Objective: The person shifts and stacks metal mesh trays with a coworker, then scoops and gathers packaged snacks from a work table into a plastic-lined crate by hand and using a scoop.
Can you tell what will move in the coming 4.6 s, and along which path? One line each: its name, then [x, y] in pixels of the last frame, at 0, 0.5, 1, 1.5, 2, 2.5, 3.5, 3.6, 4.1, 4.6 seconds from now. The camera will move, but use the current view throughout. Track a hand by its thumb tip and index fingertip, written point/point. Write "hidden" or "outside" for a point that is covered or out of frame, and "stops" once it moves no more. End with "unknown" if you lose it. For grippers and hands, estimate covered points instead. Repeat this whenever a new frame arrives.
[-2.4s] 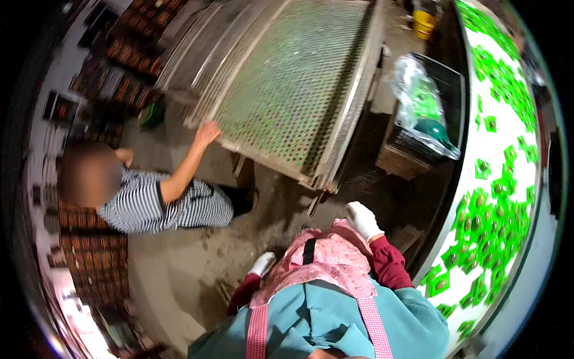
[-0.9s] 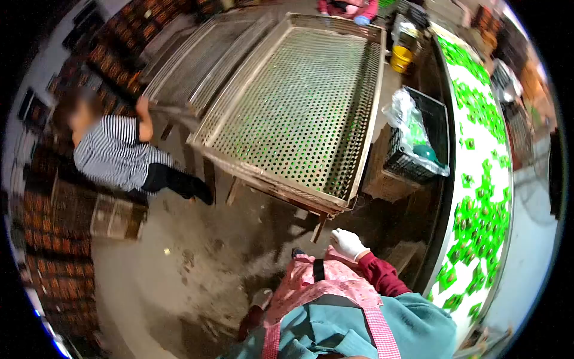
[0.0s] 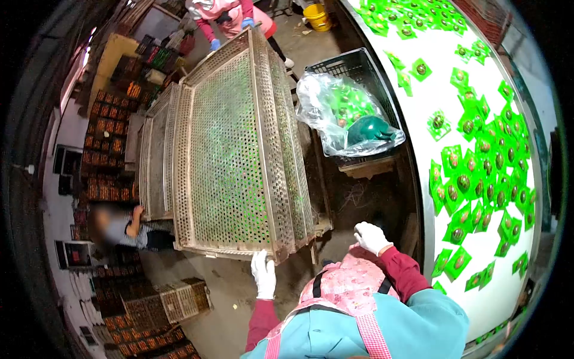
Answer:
dark green plastic scoop: [369, 130] [369, 130] [369, 130] [369, 130] [369, 130] [369, 130] [388, 155] [394, 155] [392, 162] [437, 172]
perforated metal tray: [229, 153] [234, 167] [235, 174] [241, 155] [241, 150] [239, 163] [238, 159] [237, 158] [232, 149] [232, 149]
left hand: [270, 261]/[264, 252] [272, 258]/[270, 253] [266, 278]/[256, 274] [283, 320]/[284, 317] [286, 321]/[288, 317] [291, 318]/[293, 317] [237, 263]/[236, 258] [236, 263]/[235, 259] [235, 267]/[236, 262] [230, 261]/[232, 256]
right hand: [354, 235]/[358, 232] [357, 227]/[357, 223] [312, 242]/[308, 241] [252, 268]/[251, 258] [248, 272]/[249, 261] [250, 270]/[252, 263] [375, 191]/[374, 183] [403, 180]/[404, 177] [424, 204]/[424, 201] [425, 280]/[429, 269]

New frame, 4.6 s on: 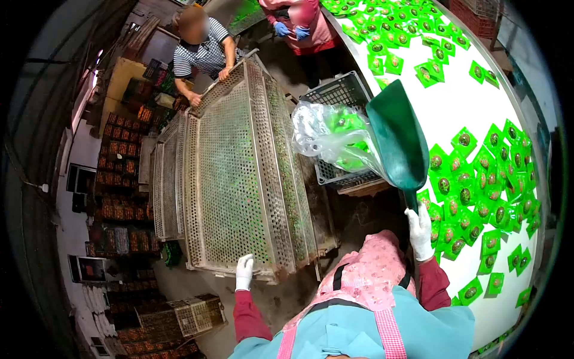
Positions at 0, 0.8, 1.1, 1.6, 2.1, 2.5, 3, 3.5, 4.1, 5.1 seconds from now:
dark green plastic scoop: [399, 139] [423, 145] [445, 148] [454, 156] [450, 149] [442, 143] [432, 136] [429, 134] [434, 139] [426, 132]
left hand: [251, 261]/[251, 256] [329, 220]/[328, 209] [342, 174]/[324, 152] [333, 110]/[329, 98] [317, 157]/[310, 138] [331, 181]/[324, 162] [336, 218]/[330, 201] [340, 230]/[335, 215] [350, 207]/[350, 192] [351, 217]/[347, 207]
right hand: [411, 212]/[410, 203] [405, 185]/[407, 187] [411, 180]/[406, 186] [414, 181]/[409, 190] [411, 179]/[407, 190] [408, 178]/[404, 189] [406, 180]/[406, 188] [404, 180]/[408, 184] [406, 179]/[409, 188] [399, 180]/[415, 175]

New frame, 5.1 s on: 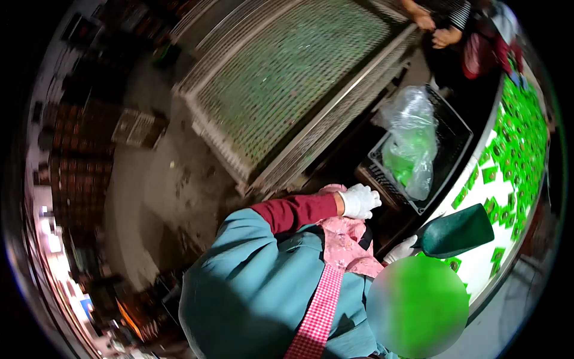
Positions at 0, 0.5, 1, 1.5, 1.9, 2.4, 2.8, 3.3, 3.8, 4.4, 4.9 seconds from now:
dark green plastic scoop: [453, 232] [457, 231] [447, 270] [405, 312] outside [379, 319] outside [426, 339] [435, 301] [421, 293] [427, 287]
left hand: [368, 215]/[372, 204] [357, 226]/[364, 215] [384, 216]/[396, 205] [421, 171]/[433, 163] [460, 193]/[471, 186] [441, 245]/[455, 240] [449, 235]/[459, 229] [448, 240]/[459, 231] [447, 245]/[462, 231] stops
right hand: [416, 235]/[423, 245] [414, 238]/[419, 246] [413, 257]/[415, 256] [383, 297]/[377, 294] [317, 345]/[305, 352] [353, 307]/[351, 317] outside/[342, 358] [397, 335]/[397, 335] [404, 313]/[408, 318] [392, 310]/[401, 315] [398, 294]/[406, 302]

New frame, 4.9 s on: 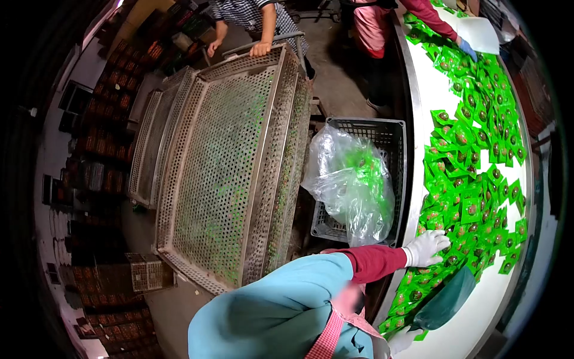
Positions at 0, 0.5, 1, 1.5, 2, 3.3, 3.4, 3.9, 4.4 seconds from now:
dark green plastic scoop: [445, 301] [461, 318] outside [422, 321] [430, 320] [379, 316] [338, 300] [181, 249] [173, 239]
bunch of green snack packets: hidden hidden hidden [440, 296] [445, 300] [391, 284] [334, 266] [176, 239] [172, 247]
left hand: [438, 261]/[447, 242] [440, 258]/[448, 244] [469, 265]/[471, 239] [459, 268]/[470, 245] [459, 276]/[470, 253] [393, 260]/[388, 219] [320, 244]/[303, 204] [167, 233]/[160, 229] [176, 245]/[163, 243]
right hand: [415, 325]/[428, 325] [425, 337]/[430, 338] outside [418, 331]/[406, 336] [425, 334]/[420, 337] [380, 335]/[378, 336] [349, 324]/[351, 324] [188, 253]/[192, 253] [183, 238]/[181, 231]

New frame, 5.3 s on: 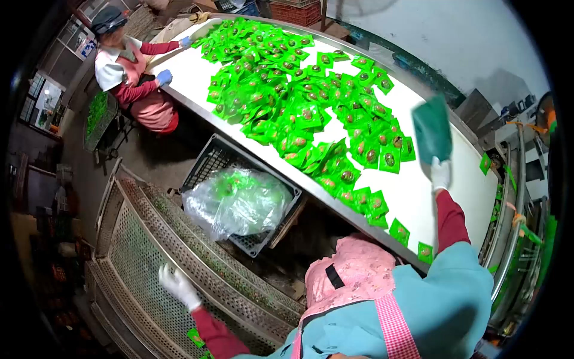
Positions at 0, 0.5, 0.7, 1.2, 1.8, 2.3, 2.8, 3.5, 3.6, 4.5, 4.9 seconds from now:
dark green plastic scoop: [432, 133] [379, 133] [409, 100] [357, 83] [439, 160] [375, 145] [379, 150] [313, 219] [271, 265] outside [262, 291]
bunch of green snack packets: hidden hidden hidden hidden [345, 136] [349, 133] [365, 139] [280, 183] [238, 229] [275, 343] outside
left hand: [175, 272]/[165, 265] [298, 142]/[283, 130] [296, 143]/[284, 132] [297, 142]/[283, 130] [320, 116]/[304, 102] [333, 112]/[322, 104] [364, 124]/[354, 111] [255, 200]/[229, 196] [207, 270]/[184, 269] outside [225, 349]/[215, 350]
right hand: [433, 157]/[439, 160] [391, 160]/[402, 150] [420, 122]/[430, 121] [371, 101]/[379, 95] [463, 173]/[467, 183] [390, 147]/[394, 154] [391, 161]/[390, 166] [333, 224]/[335, 227] [294, 267]/[300, 266] outside [308, 290]/[302, 276]

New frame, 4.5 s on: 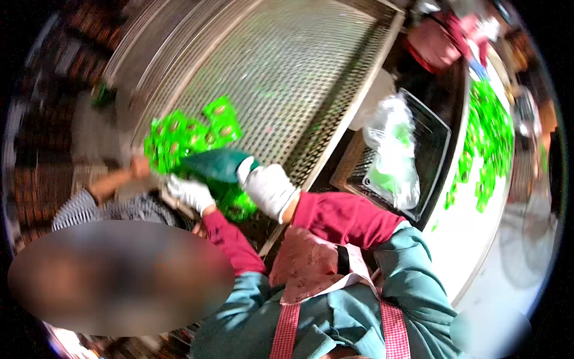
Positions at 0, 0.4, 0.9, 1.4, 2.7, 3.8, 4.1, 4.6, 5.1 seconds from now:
dark green plastic scoop: [215, 165] [385, 151] [378, 350] outside [405, 326] outside [375, 341] [378, 344] [390, 339]
bunch of green snack packets: [229, 196] [205, 197] stops
bunch of green snack packets: hidden hidden hidden hidden [380, 325] [379, 339] [395, 338] [396, 343] [401, 331]
left hand: [188, 178]/[172, 175] [264, 129]/[260, 115] [430, 242]/[440, 231] [383, 306]/[394, 302] [390, 307]/[404, 296] [388, 317]/[403, 306] [391, 331]/[405, 319] [395, 340]/[408, 335] [409, 333]/[430, 317]
right hand: [249, 182]/[248, 168] [389, 200]/[404, 188] [360, 355]/[358, 354] outside [391, 342]/[401, 342] outside [369, 350]/[363, 353] [370, 351]/[367, 350] [381, 348]/[377, 346]

